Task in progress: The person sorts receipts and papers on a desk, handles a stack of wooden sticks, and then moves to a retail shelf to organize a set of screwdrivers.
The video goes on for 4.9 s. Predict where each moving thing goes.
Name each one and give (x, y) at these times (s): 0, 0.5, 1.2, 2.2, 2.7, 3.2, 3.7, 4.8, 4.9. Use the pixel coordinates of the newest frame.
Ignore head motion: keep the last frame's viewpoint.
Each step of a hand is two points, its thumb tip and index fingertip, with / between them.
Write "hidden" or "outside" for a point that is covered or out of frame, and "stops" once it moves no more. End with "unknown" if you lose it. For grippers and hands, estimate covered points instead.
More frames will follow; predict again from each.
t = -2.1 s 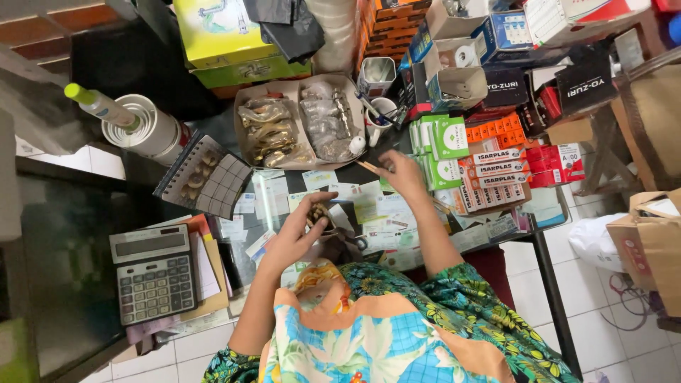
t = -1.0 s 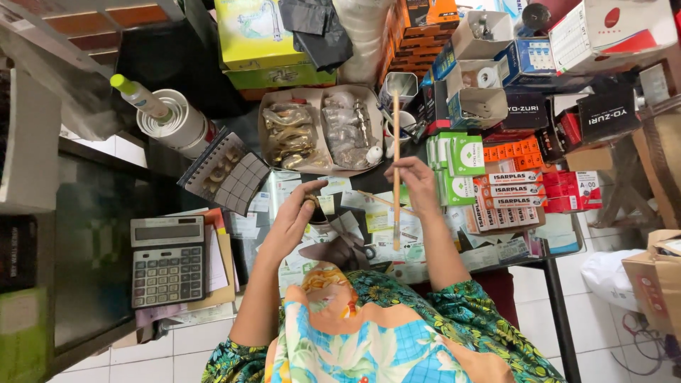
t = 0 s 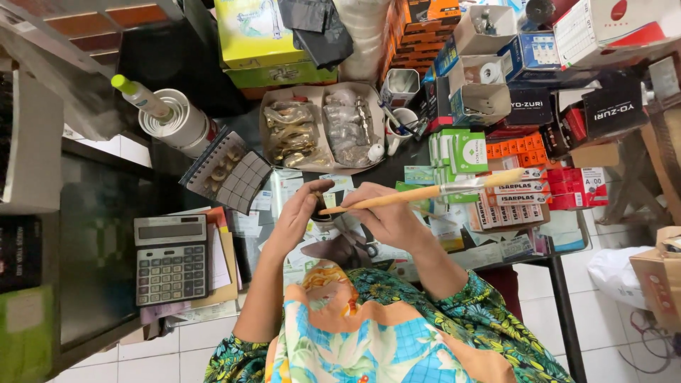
long wooden paintbrush: (431, 193) (331, 201) hidden hidden hidden hidden hidden hidden hidden
long wooden paintbrush: (399, 204) (399, 204) (406, 206) (425, 201) hidden hidden hidden hidden hidden
left hand: (311, 193)/(329, 180) (316, 195)/(333, 184) (314, 193)/(332, 182) (312, 192)/(330, 182) (315, 191)/(334, 182) (314, 191)/(339, 186) (316, 197)/(330, 179) (341, 213)/(321, 171) (345, 216)/(331, 177)
right hand: (350, 205)/(339, 204) (332, 215)/(329, 190) (396, 205)/(397, 203) (363, 211)/(358, 210) (332, 216)/(323, 198) (316, 212)/(314, 211) (321, 211)/(321, 207) (329, 223)/(327, 183) (333, 217)/(329, 185)

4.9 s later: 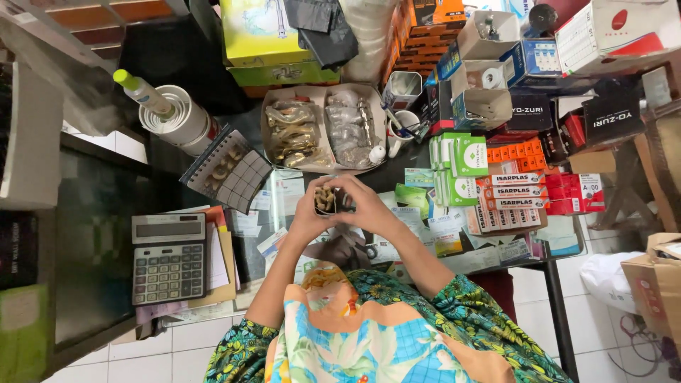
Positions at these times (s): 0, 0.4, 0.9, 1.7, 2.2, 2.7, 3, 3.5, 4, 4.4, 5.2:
narrow box of wooden paintbrushes: (327, 200) (320, 199) (319, 205) (325, 214) (328, 213) (324, 213) (328, 215) (335, 217) (331, 208) (327, 196) (328, 201)
left hand: (343, 216)/(330, 177) (339, 222)/(316, 165) (323, 224)/(325, 171) (328, 229)/(345, 186) (323, 230)/(342, 192) (327, 227)/(340, 196) (334, 227)/(345, 195) (336, 231)/(349, 200) (337, 223)/(335, 201) (337, 213)/(329, 188) (335, 214)/(333, 198)
right hand: (331, 217)/(328, 185) (323, 220)/(320, 180) (334, 204)/(323, 193) (329, 210)/(328, 209) (345, 197)/(334, 193) (338, 206)/(331, 207) (340, 211)/(339, 213) (346, 200)/(345, 200) (335, 219)/(327, 196) (331, 212)/(325, 180) (406, 109)/(406, 95)

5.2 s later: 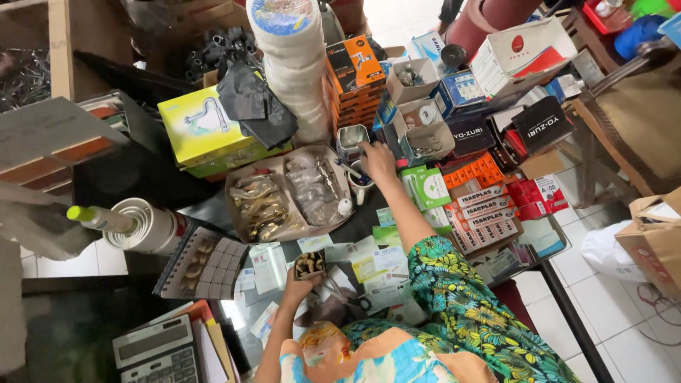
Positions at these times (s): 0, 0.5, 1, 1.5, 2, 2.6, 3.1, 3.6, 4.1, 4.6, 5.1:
narrow box of wooden paintbrushes: (310, 266) (299, 217) (335, 122) (356, 126) (363, 113) (350, 125) (356, 124) stops
left hand: (321, 275)/(315, 259) (341, 222)/(333, 203) (361, 142)/(354, 141) (363, 141)/(352, 121) (360, 132)/(351, 115) (350, 150)/(341, 133) (357, 142)/(344, 131) (341, 158)/(335, 138) (331, 290)/(324, 275) (313, 294)/(315, 280) (320, 292)/(318, 270)
right hand: (362, 158)/(359, 146) (365, 156)/(364, 155) (369, 157)/(367, 157) (366, 153)/(365, 150) (370, 148)/(369, 140) (371, 142)/(373, 130) (376, 141)/(378, 126) (377, 161)/(378, 143) (339, 299)/(333, 282) (345, 309)/(356, 292) (359, 303)/(355, 280)

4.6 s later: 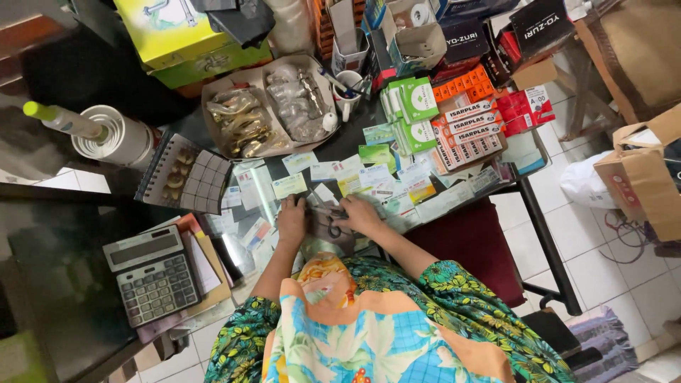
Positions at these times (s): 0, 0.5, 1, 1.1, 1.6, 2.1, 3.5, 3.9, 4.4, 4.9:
black-handled scissors: (329, 220) (329, 220) (332, 192) (333, 187) (343, 176) (378, 52) (349, 62) (355, 74) (360, 86) (360, 86)
gray-brown cloth: (325, 233) (325, 233) (325, 233) (325, 233) (322, 210) (323, 208) (317, 198) stops
left hand: (300, 215)/(302, 202) (306, 210)/(304, 190) (317, 212)/(322, 205) (311, 212)/(318, 206) (301, 216)/(301, 196) (300, 215)/(301, 192) stops
right hand: (331, 224)/(342, 210) (345, 220)/(340, 199) (350, 214)/(345, 188) (351, 204)/(350, 185) (367, 188)/(353, 173) (377, 94)/(371, 69) (352, 55)/(355, 41) (331, 84)/(329, 73) (338, 109)/(341, 95) (341, 95)/(346, 98)

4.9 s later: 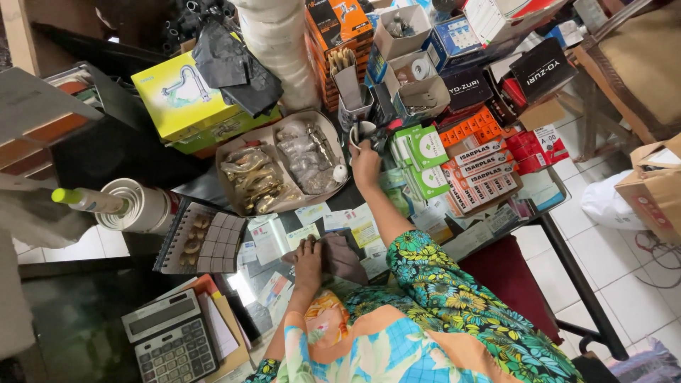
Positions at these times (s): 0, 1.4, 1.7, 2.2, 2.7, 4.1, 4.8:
gray-brown cloth: (339, 260) (334, 229) (297, 248) (247, 256) (323, 323) (342, 326) outside
left hand: (315, 269)/(318, 244) (315, 285)/(280, 236) (313, 286)/(283, 240) (281, 305)/(258, 273) (290, 327)/(277, 290) (332, 308)/(337, 307) outside
right hand: (353, 147)/(359, 150) (338, 246)/(335, 241) (306, 255)/(303, 249) (272, 265)/(254, 260) (336, 322)/(322, 318) (353, 338)/(342, 317) outside

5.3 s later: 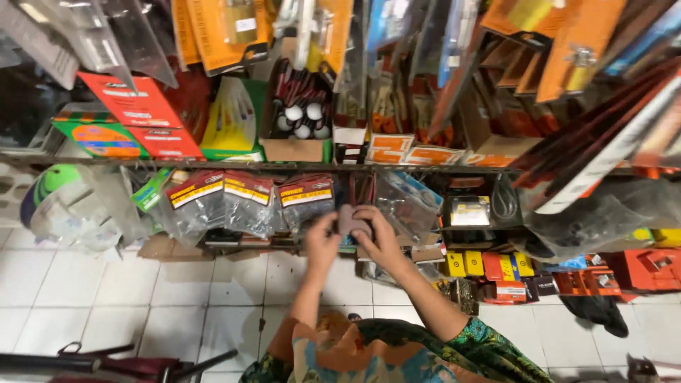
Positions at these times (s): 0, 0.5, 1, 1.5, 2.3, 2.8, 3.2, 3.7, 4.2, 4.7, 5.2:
gray-brown cloth: (351, 221) (331, 208) (434, 207) (458, 229) (437, 235) hidden hidden hidden hidden hidden hidden
bunch of orange and black screwdrivers: hidden hidden hidden hidden (438, 194) (447, 198) (441, 199) (453, 216) (454, 224) (454, 224) (440, 226)
left hand: (340, 231)/(337, 214) (310, 188)/(329, 167) (345, 230)/(358, 213) (381, 250)/(380, 235) (449, 222)/(411, 192) (431, 209)/(423, 196) (446, 210)/(430, 183) (445, 216)/(430, 194) (409, 211)/(417, 214) (426, 213)/(430, 207) (420, 211)/(412, 204)
right hand: (353, 228)/(353, 216) (348, 196)/(352, 182) (438, 206)/(444, 194) (460, 237)/(474, 234) (438, 239)/(439, 223) (496, 189)/(489, 195) (449, 173)/(453, 173) (468, 192)/(463, 190) (487, 217)/(475, 203) (529, 210)/(523, 205) (449, 251)/(448, 231)

